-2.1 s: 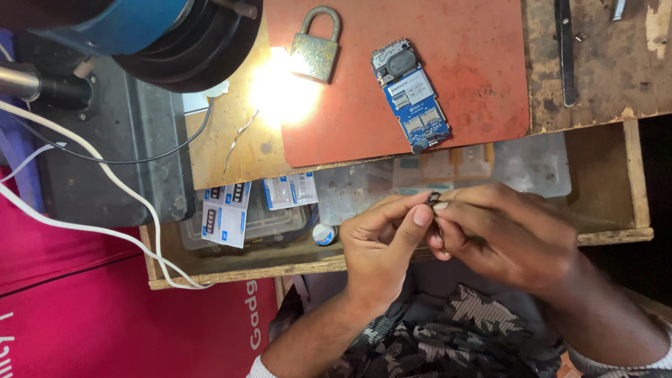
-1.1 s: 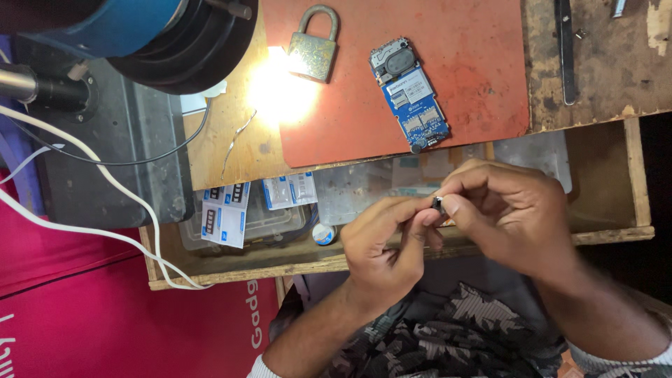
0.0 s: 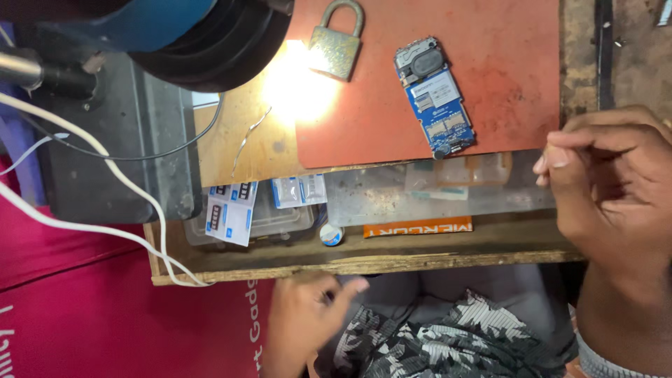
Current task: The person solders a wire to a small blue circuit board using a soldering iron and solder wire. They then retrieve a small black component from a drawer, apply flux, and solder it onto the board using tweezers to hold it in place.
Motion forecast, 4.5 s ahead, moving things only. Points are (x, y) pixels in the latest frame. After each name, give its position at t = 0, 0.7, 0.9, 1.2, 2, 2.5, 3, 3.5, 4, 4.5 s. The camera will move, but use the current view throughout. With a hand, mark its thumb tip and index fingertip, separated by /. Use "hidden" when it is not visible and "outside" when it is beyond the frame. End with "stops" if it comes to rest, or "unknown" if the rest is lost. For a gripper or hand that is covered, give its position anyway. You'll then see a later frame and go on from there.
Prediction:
wooden drawer: (407, 223) (386, 185) hidden hidden hidden hidden hidden hidden hidden hidden
black metal tweezers: (605, 55) (605, 55) (605, 55) (605, 55) (605, 55) (605, 55) (521, 52) (439, 50) (459, 80) (458, 84)
left hand: (351, 278)/(332, 287) (334, 201)/(329, 209) (334, 180)/(329, 185) (352, 198)/(327, 213) (459, 70)/(472, 48) (497, 94)/(499, 73) (527, 86)/(551, 17) (458, 45)/(453, 27) (473, 79)/(461, 62) (480, 88)/(461, 67)
right hand: (553, 146)/(562, 136) (545, 92)/(546, 79) (532, 98)/(513, 84) (538, 90)/(516, 70) (501, 99)/(509, 78) (657, 2)/outside (623, 6)/(607, 30) (655, 26)/(602, 68) (665, 40)/(603, 87) outside/(630, 79)

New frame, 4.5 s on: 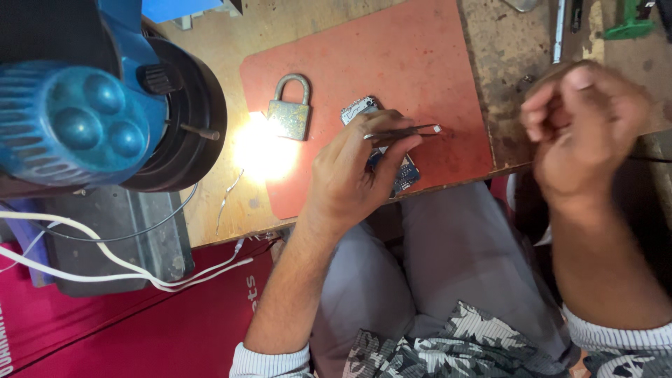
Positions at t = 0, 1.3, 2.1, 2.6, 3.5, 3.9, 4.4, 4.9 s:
black metal tweezers: (399, 132) (384, 133) (390, 142) (388, 132) stops
flux syringe with green plunger: (630, 11) hidden (618, 19) (525, 121) (521, 143) stops
left hand: (412, 138)/(391, 126) (398, 136)/(383, 121) (407, 143)/(388, 131) stops
right hand: (579, 75)/(544, 108) (640, 16)/(617, 48) (594, 62)/(588, 79) (618, 107)/(588, 119) (647, 163)/(594, 165) (656, 168)/(596, 161) (597, 164)/(596, 159) (618, 165)/(599, 158)

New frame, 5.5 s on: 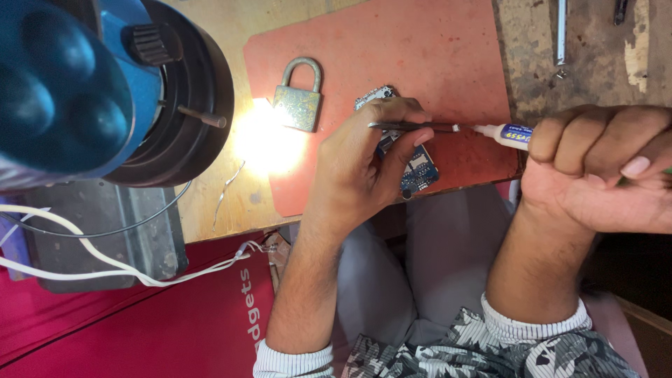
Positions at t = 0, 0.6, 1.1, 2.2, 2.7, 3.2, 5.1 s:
flux syringe with green plunger: (550, 143) (550, 145) (549, 144) (546, 145) (546, 145) (622, 27) (657, 20)
right hand: outside/(632, 168) (658, 180)/(629, 173) (667, 177)/(631, 173) outside/(625, 171) outside/(622, 172) (646, 81)/(645, 73) unknown

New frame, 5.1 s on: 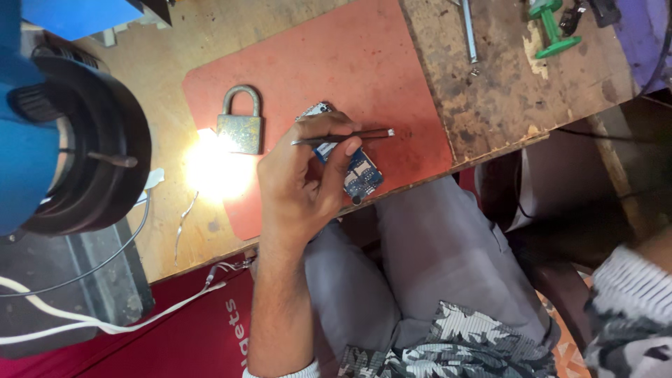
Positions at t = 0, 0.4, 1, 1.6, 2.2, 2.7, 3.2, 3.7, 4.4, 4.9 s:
black soldering iron: hidden hidden outside hidden hidden (513, 169) (500, 165) (500, 167) stops

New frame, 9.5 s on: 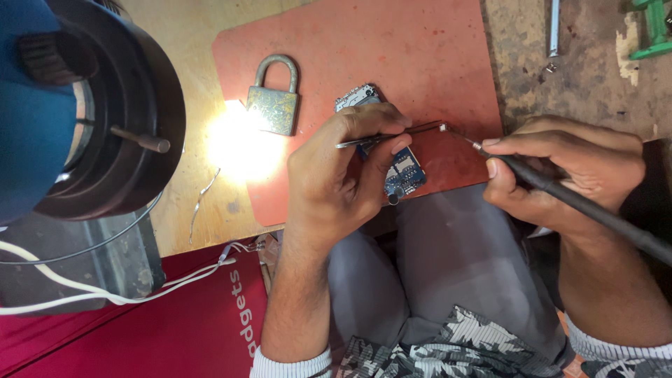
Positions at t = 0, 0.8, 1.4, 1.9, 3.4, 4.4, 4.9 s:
black metal tweezers: (387, 135) (388, 135) (388, 135) (385, 133) (390, 123) (392, 122) (397, 125)
black soldering iron: (563, 193) (564, 191) (568, 192) (592, 206) (607, 205) stops
right hand: (485, 149)/(494, 135) (487, 147)/(495, 132) (492, 148)/(497, 133) (496, 153)/(505, 137) (501, 153)/(510, 137) stops

